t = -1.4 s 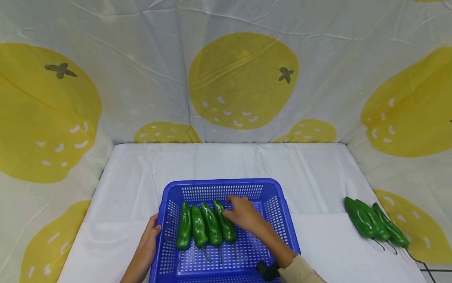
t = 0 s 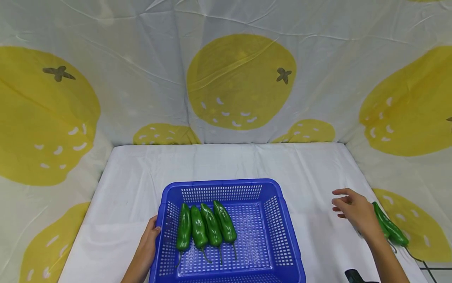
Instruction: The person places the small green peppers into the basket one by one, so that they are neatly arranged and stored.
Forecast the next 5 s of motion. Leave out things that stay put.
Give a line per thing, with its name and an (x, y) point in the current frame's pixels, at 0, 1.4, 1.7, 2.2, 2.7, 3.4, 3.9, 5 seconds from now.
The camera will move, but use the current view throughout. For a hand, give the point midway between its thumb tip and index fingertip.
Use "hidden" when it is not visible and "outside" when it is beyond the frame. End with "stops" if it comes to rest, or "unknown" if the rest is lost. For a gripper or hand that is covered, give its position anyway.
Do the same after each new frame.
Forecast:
small green pepper: hidden (355, 223) (355, 223) (354, 218) (346, 211) (326, 198) (313, 194) (272, 193)
right hand: (338, 197) (362, 217) (362, 217) (361, 213) (353, 203) (331, 191) (316, 186) (275, 185)

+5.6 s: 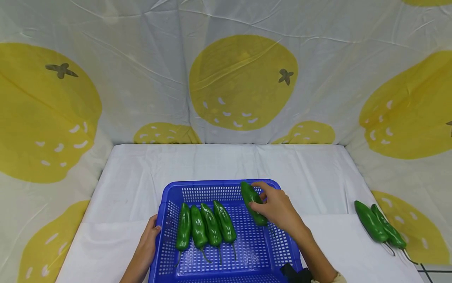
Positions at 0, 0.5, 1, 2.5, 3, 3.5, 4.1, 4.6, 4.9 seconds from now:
small green pepper: (254, 204) (243, 216) (238, 220) (238, 224) stops
small green pepper: (371, 222) (371, 222) (371, 222) (371, 222) (368, 221) (367, 221) (367, 219) (354, 209) (347, 202)
right hand: (255, 195) (243, 207) (238, 213) (365, 196) unknown

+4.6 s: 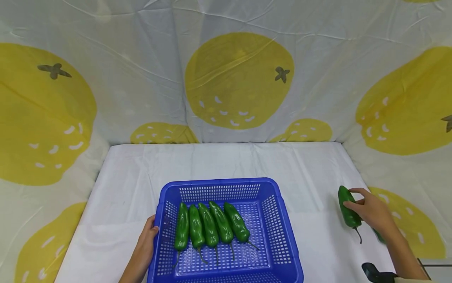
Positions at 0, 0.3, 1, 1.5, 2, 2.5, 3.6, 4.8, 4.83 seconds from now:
small green pepper: (349, 208) (340, 201) (312, 194) (292, 192) (270, 197) (258, 206) (251, 218) stops
right hand: (354, 197) (344, 192) (315, 184) (294, 182) (271, 187) (259, 196) (250, 209) (297, 187) (302, 187)

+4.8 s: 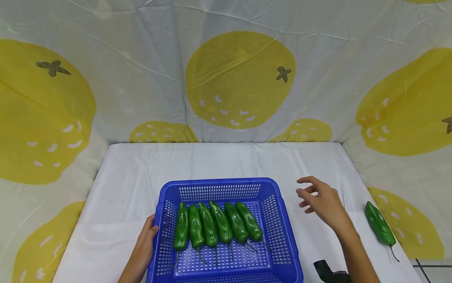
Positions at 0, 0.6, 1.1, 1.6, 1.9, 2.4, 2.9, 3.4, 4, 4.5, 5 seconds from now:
small green pepper: (380, 224) (380, 224) (379, 224) (378, 224) (375, 219) (361, 205) (334, 193) (303, 189) (269, 199) (260, 210) (256, 211)
right hand: (302, 187) (383, 206) (388, 221) (388, 220) (385, 215) (370, 198) (341, 186) (309, 181) (272, 192) (262, 203) (260, 207)

